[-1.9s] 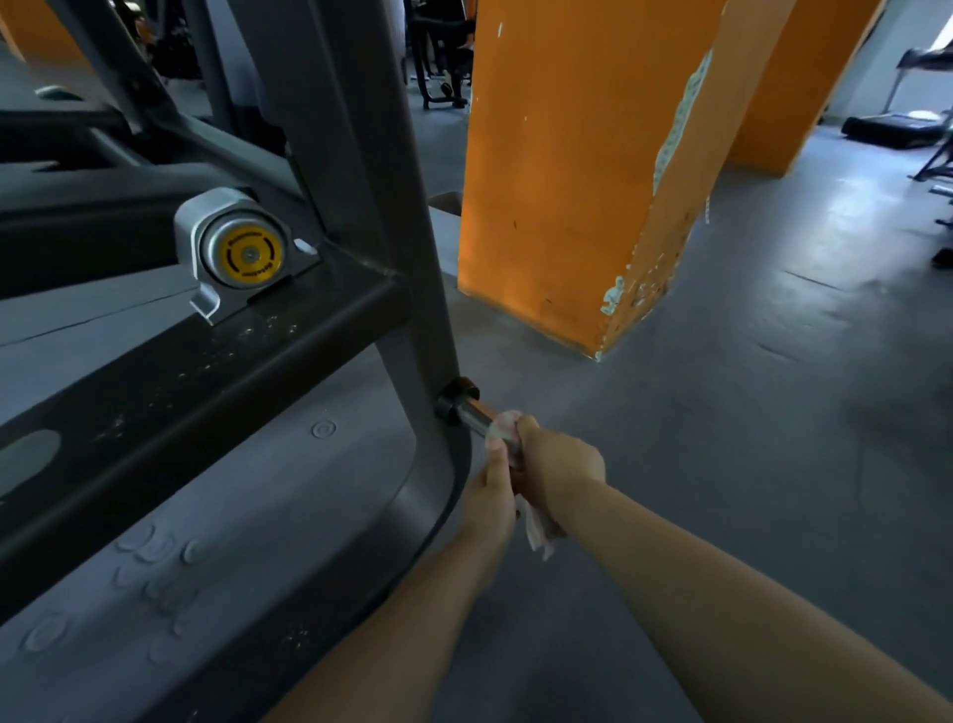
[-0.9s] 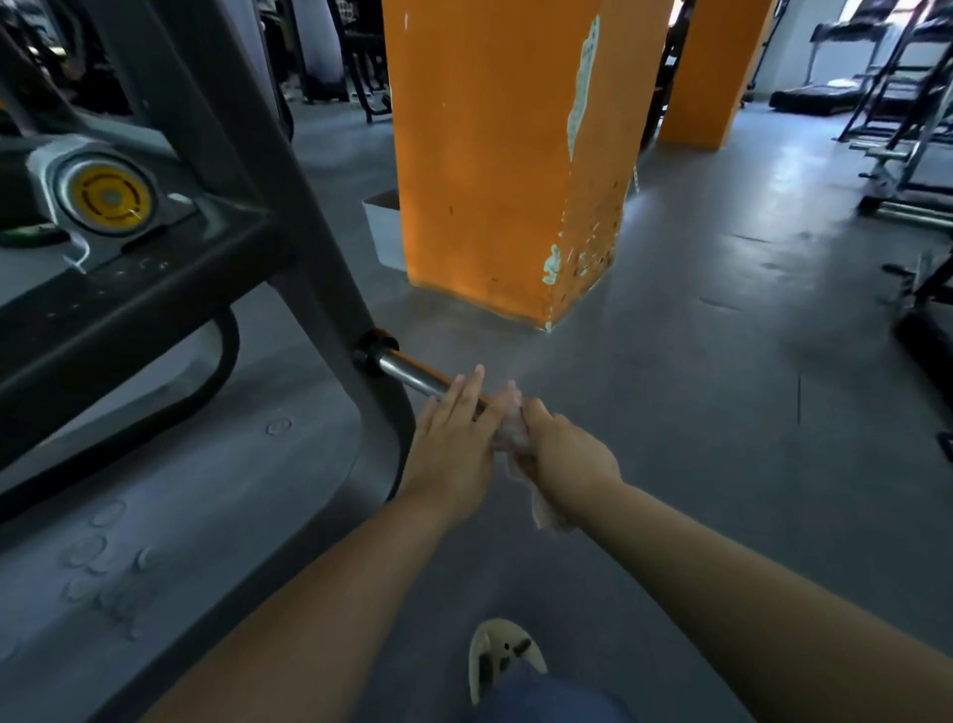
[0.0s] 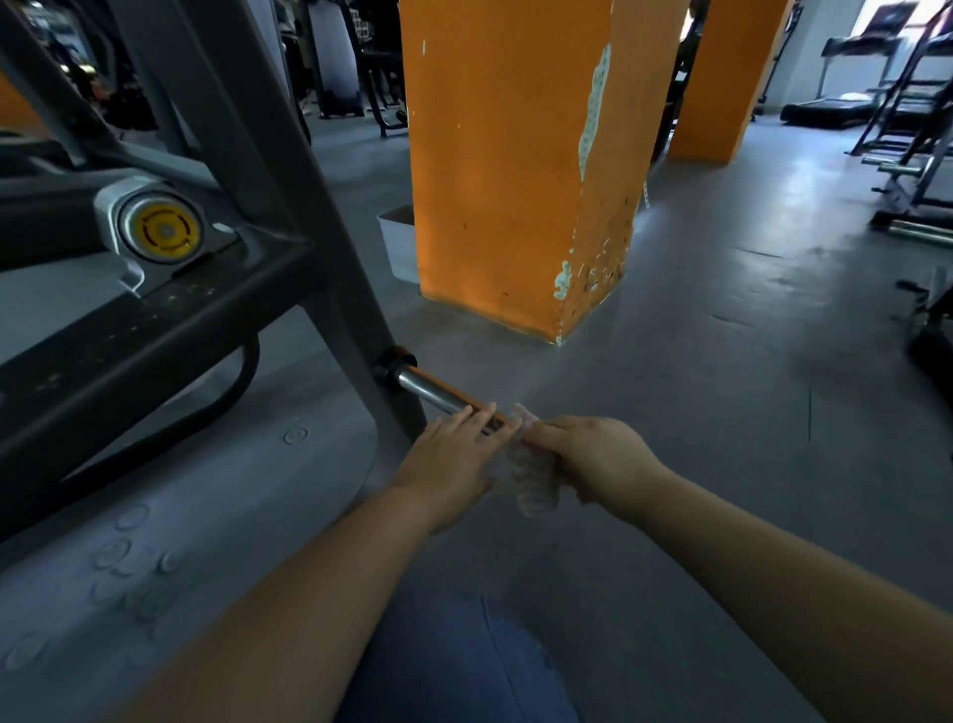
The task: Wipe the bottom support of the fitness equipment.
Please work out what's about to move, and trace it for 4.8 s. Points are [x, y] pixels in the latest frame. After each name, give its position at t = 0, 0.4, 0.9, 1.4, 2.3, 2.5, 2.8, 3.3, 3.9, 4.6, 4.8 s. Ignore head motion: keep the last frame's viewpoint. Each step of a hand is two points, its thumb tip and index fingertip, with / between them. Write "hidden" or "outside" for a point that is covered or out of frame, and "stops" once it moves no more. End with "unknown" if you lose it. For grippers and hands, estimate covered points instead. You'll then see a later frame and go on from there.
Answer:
pink and white cleaning cloth: [532, 464] [512, 466] [528, 424] [492, 403] [234, 326] [217, 327] [160, 359] [32, 436] [60, 417] [156, 354] outside
left hand: [498, 469]/[518, 403] [486, 456]/[515, 394] [425, 447]/[418, 386] [364, 445]/[371, 387] [118, 408]/[93, 334] [102, 395]/[82, 345] [88, 423]/[52, 348] outside outside outside outside
right hand: [548, 467]/[518, 434] [529, 474]/[531, 427] [463, 433]/[474, 395] [432, 408]/[406, 349] [192, 274]/[252, 265] [200, 274]/[228, 244] [135, 376]/[154, 341] outside outside/[19, 408] [88, 359]/[131, 333] outside

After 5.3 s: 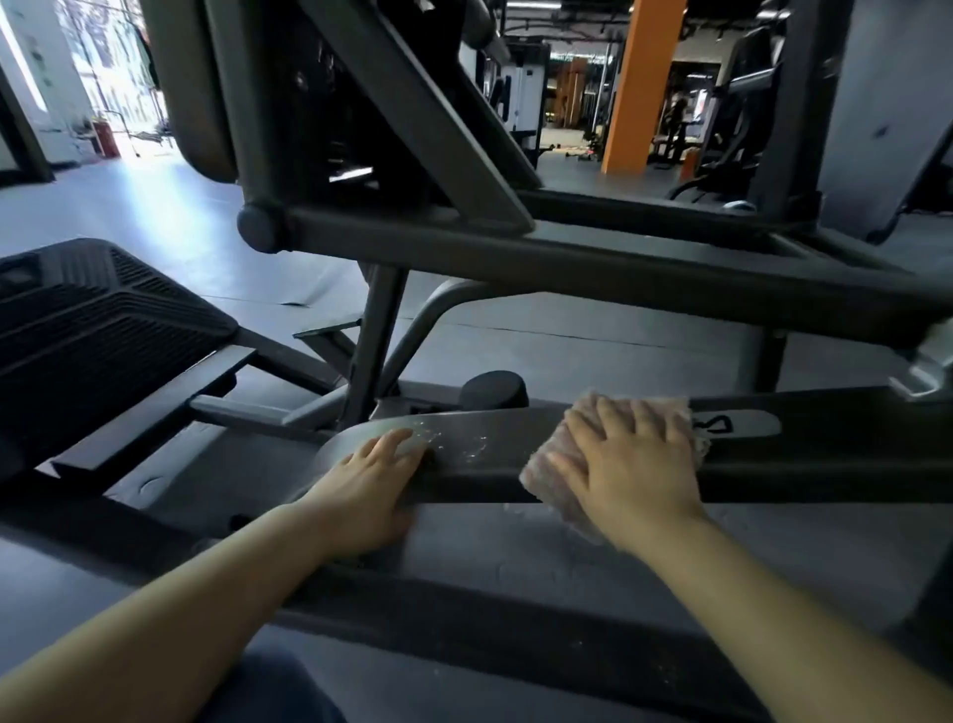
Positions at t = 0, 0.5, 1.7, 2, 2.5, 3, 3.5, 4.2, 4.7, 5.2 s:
pink and white cleaning cloth: [603, 455] [500, 461] [395, 455] [333, 466] [288, 517] [253, 558] [257, 564] [237, 596] [240, 580] [281, 490]
left hand: [421, 510]/[435, 430] [354, 540]/[348, 452] [308, 551]/[281, 480] [276, 578]/[250, 516] [245, 609]/[216, 555] [284, 570]/[255, 532] [288, 568]/[260, 529] [278, 606]/[246, 561] [281, 552]/[243, 545] [344, 524]/[316, 458]
right hand: [552, 448]/[568, 401] [463, 492]/[465, 415] [396, 496]/[340, 439] [321, 491]/[323, 489] [246, 549]/[251, 533] [272, 567]/[247, 516] [269, 542]/[257, 509] [269, 539]/[252, 508] [262, 540]/[258, 513] [366, 559]/[349, 480]

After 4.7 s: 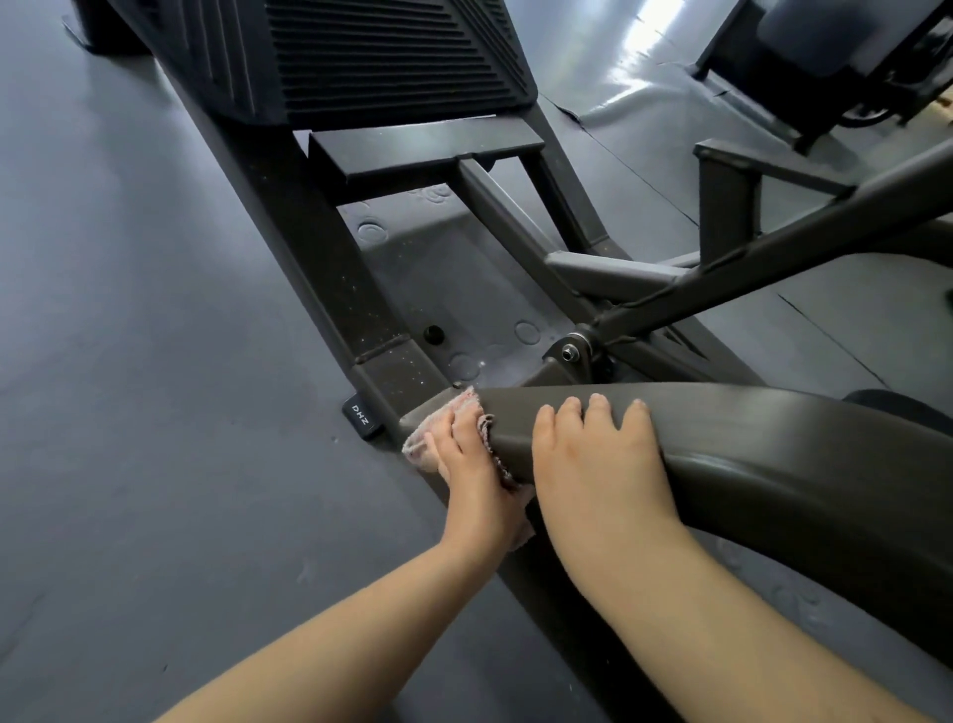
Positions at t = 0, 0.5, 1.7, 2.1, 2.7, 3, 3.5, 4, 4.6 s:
pink and white cleaning cloth: [459, 440] [660, 415] hidden hidden hidden hidden hidden hidden hidden
left hand: [526, 450]/[478, 397] [726, 551]/[757, 409] unknown
right hand: [549, 443]/[549, 390] [802, 699]/[873, 535] unknown

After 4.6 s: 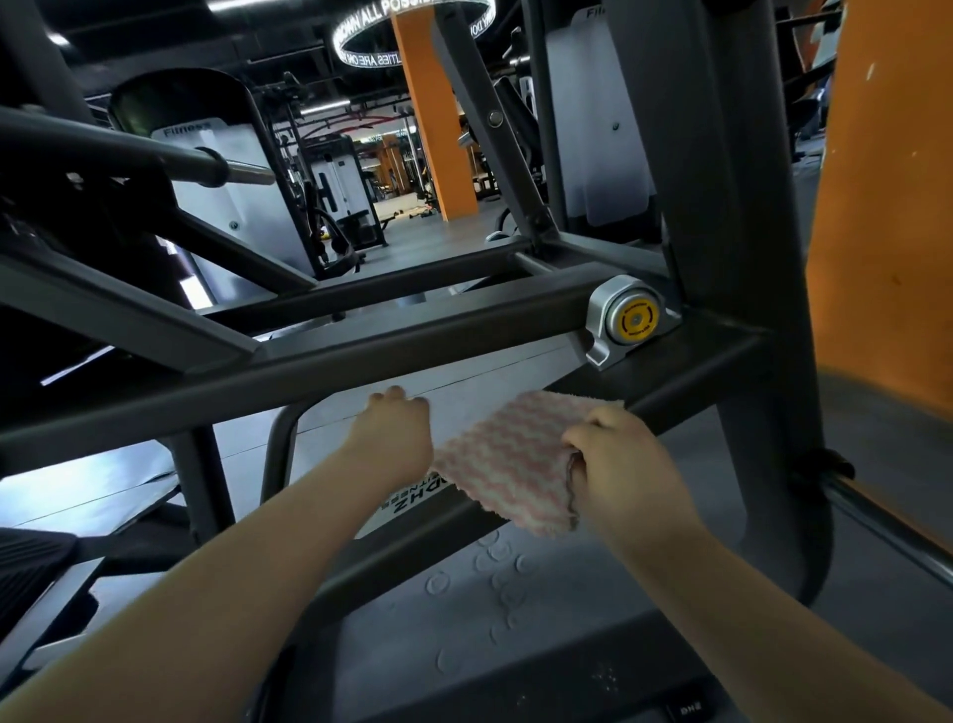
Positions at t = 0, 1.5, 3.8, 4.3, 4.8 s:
pink and white cleaning cloth: [521, 459] [543, 446] [424, 513] [290, 560] [164, 629]
left hand: [412, 430]/[419, 410] [565, 430]/[556, 386] [411, 510]/[435, 470] [253, 591]/[274, 537] [205, 635]/[198, 614]
right hand: [578, 440]/[562, 431] [574, 461]/[558, 456] unknown

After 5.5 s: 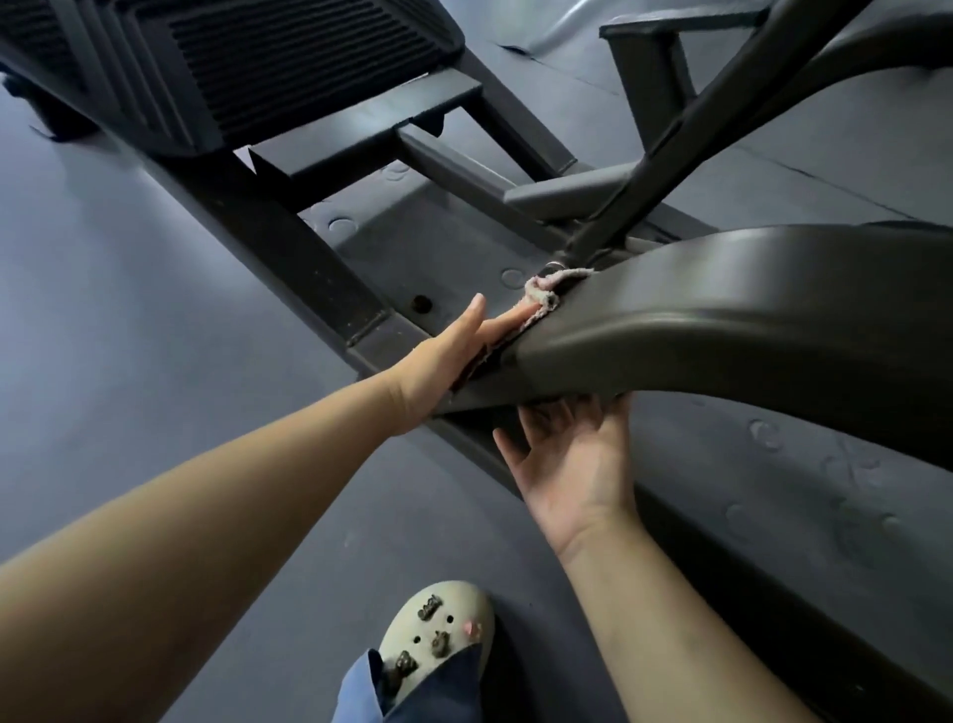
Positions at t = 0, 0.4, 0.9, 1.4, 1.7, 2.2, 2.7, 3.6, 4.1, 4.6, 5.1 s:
pink and white cleaning cloth: [536, 301] [483, 324] [449, 343] [422, 353] [413, 422] [555, 480] [531, 484] [529, 501] [497, 482] [687, 615] [719, 651]
left hand: [490, 296]/[544, 300] [451, 316]/[486, 324] [420, 344]/[444, 346] [407, 385]/[422, 386] [475, 484]/[481, 439] [528, 524]/[550, 466] [496, 501]/[513, 467] [434, 468]/[457, 384] [455, 518]/[492, 450] [527, 554]/[566, 504] [576, 597]/[614, 547]
right hand: [613, 372]/[547, 344] [529, 396]/[492, 375] [503, 398]/[476, 382] [504, 442]/[492, 429] [493, 447]/[475, 443] [597, 456]/[589, 448] [544, 493]/[540, 462] [564, 544]/[519, 488] [525, 515]/[484, 458] [669, 647]/[634, 600] [766, 709]/[709, 662]

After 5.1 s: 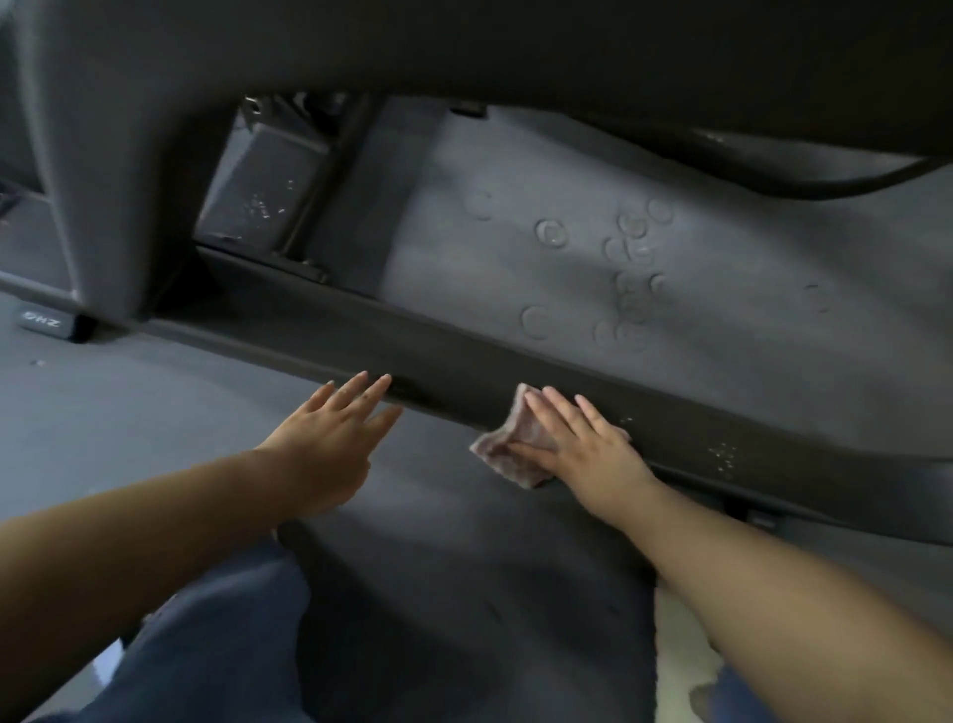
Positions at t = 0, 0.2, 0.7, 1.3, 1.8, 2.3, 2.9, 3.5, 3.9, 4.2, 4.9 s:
pink and white cleaning cloth: [529, 438] [649, 477] [718, 493] [739, 474] outside outside [900, 514] [706, 444] [891, 469] [804, 435] [766, 440]
left hand: [374, 448]/[405, 386] [432, 471]/[480, 418] [597, 470]/[649, 439] [633, 503]/[664, 450] [712, 487]/[733, 448] [699, 492]/[728, 459] [695, 494]/[729, 461] [656, 471]/[700, 414] [673, 465]/[715, 439] [694, 455]/[739, 418] [760, 442]/[775, 411]
right hand: [565, 467]/[524, 450] [735, 539]/[658, 491] [757, 510]/[707, 461] [699, 505]/[708, 479] [909, 517]/[920, 491] [932, 535]/[948, 507] [851, 490]/[886, 493] [643, 479]/[640, 430] [832, 467]/[836, 448] [763, 421]/[750, 408] [800, 491]/[819, 467]

